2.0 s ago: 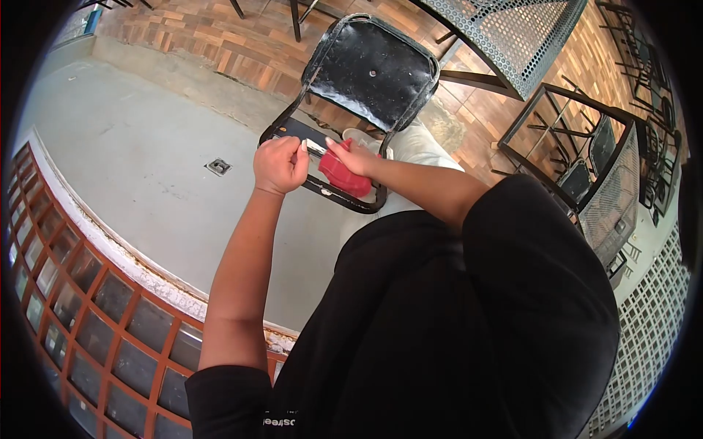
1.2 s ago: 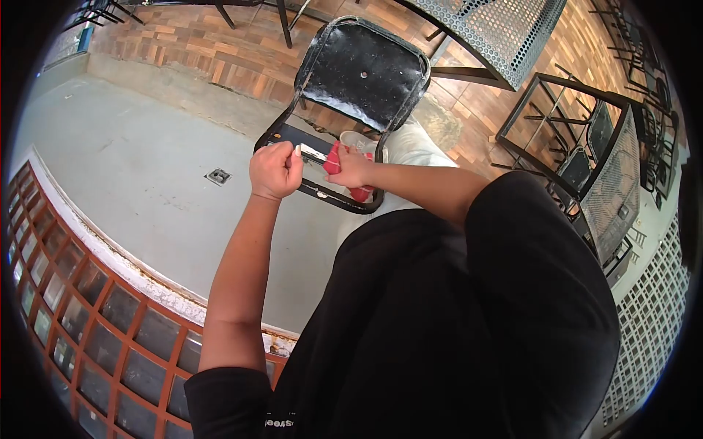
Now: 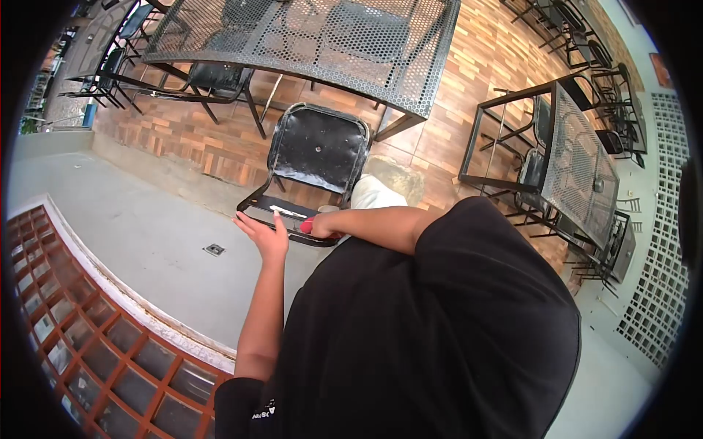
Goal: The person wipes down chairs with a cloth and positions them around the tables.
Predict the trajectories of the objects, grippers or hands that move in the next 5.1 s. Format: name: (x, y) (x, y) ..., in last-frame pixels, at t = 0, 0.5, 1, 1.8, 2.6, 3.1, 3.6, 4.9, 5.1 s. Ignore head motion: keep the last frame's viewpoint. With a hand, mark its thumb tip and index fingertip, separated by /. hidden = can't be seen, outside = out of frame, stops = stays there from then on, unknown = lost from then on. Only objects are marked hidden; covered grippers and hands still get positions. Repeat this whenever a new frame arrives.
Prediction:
red checked cloth: (308, 225) (299, 231) (340, 161) (396, 65) (430, 62) (447, 82) (466, 134) (530, 207) (552, 158)
black metal chair: (310, 170) (306, 177) (310, 165) (314, 150) (310, 122) (321, 115) (321, 117) (315, 99) (315, 99)
left hand: (270, 213)/(238, 212) (254, 210)/(244, 213) (272, 213)/(274, 218) (276, 216)/(270, 219) (276, 158)/(275, 165) (287, 143)/(286, 150) (289, 137)/(287, 141) (520, 138)/(509, 137) (559, 141)/(547, 141)
right hand: (310, 237)/(316, 233) (290, 249)/(300, 244) (327, 165)/(336, 162) (387, 67)/(388, 67) (422, 59)/(422, 58) (437, 79)/(439, 78) (454, 129)/(459, 130) (529, 206)/(525, 199) (555, 157)/(550, 151)

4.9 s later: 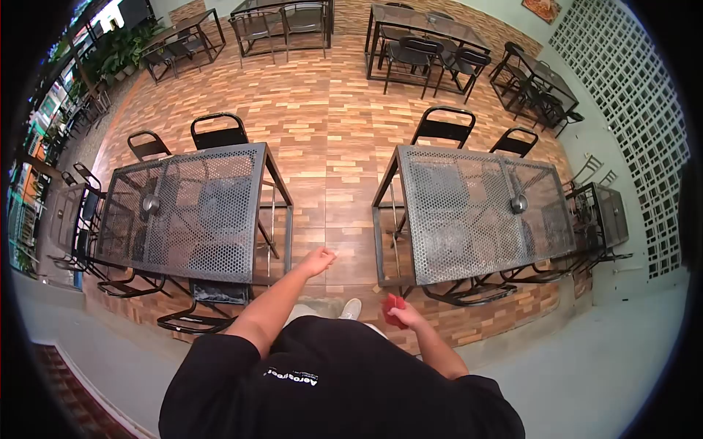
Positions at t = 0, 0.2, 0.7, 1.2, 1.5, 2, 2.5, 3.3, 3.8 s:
red checked cloth: (393, 309) (373, 258) (328, 195) (249, 160) (251, 152) (244, 125) (239, 164) (272, 134) (348, 83)
left hand: (337, 257)/(331, 260) (369, 237)/(366, 241) (326, 189)/(321, 188) (252, 159)/(241, 160) (252, 154)/(240, 156) (250, 128)/(241, 130) (238, 153)/(238, 161) (269, 135)/(273, 140) (347, 96)/(351, 97)
right hand: (388, 311)/(385, 304) (373, 257)/(371, 251) (357, 204)/(360, 216) (386, 173)/(391, 185) (375, 152)/(381, 161) (361, 78)/(364, 83) (320, 87)/(328, 93) (219, 112)/(225, 117) (213, 129)/(220, 130)

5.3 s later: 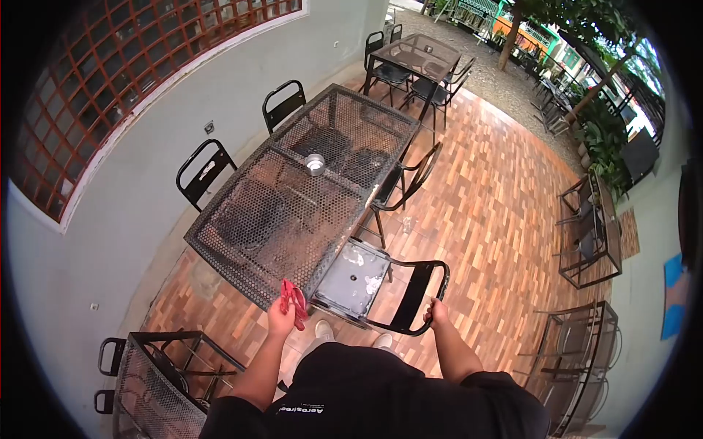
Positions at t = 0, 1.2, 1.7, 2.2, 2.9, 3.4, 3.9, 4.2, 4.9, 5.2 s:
red checked cloth: (293, 302) (358, 270) (359, 288) (360, 293) (366, 283) (373, 267) (362, 281) (367, 272) (362, 282) (360, 287)
left hand: (291, 302)/(290, 302) (362, 276)/(356, 270) (368, 302)/(365, 293) (359, 288)/(346, 288) (365, 285)/(361, 270) (383, 278)/(381, 260) (374, 293)/(369, 273) (379, 283)/(374, 264) unknown

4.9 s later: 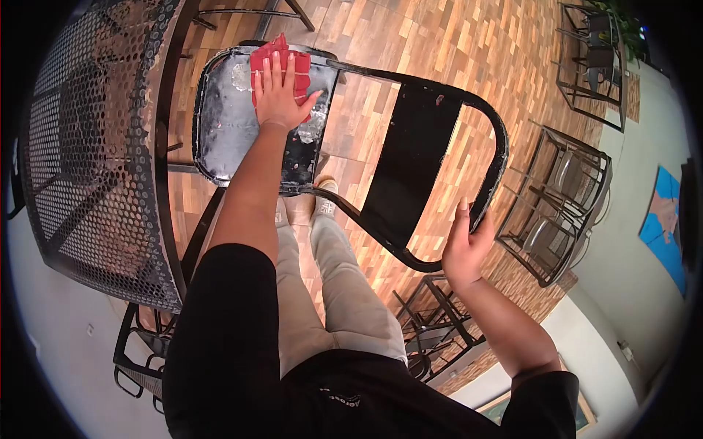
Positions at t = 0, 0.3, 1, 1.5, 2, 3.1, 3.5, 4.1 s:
red checked cloth: (270, 130) (269, 143) (224, 131) (283, 83) (221, 142) (256, 110) (259, 119) (262, 121)
right hand: (467, 200)/(460, 206) (466, 213)/(480, 211) (298, 142)/(317, 151) (302, 141)/(319, 150) stops

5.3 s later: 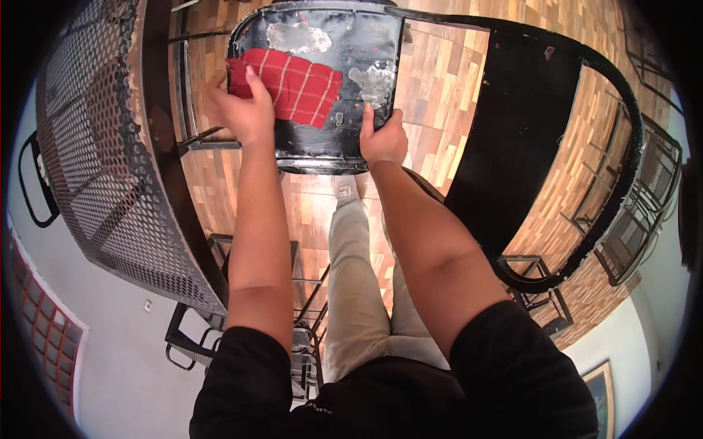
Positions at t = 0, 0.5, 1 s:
left hand: (253, 70)/(223, 71) (272, 81)/(241, 66) (315, 65)/(267, 51)
right hand: (368, 107)/(389, 116) (293, 135)/(305, 96) (348, 116)/(393, 95)

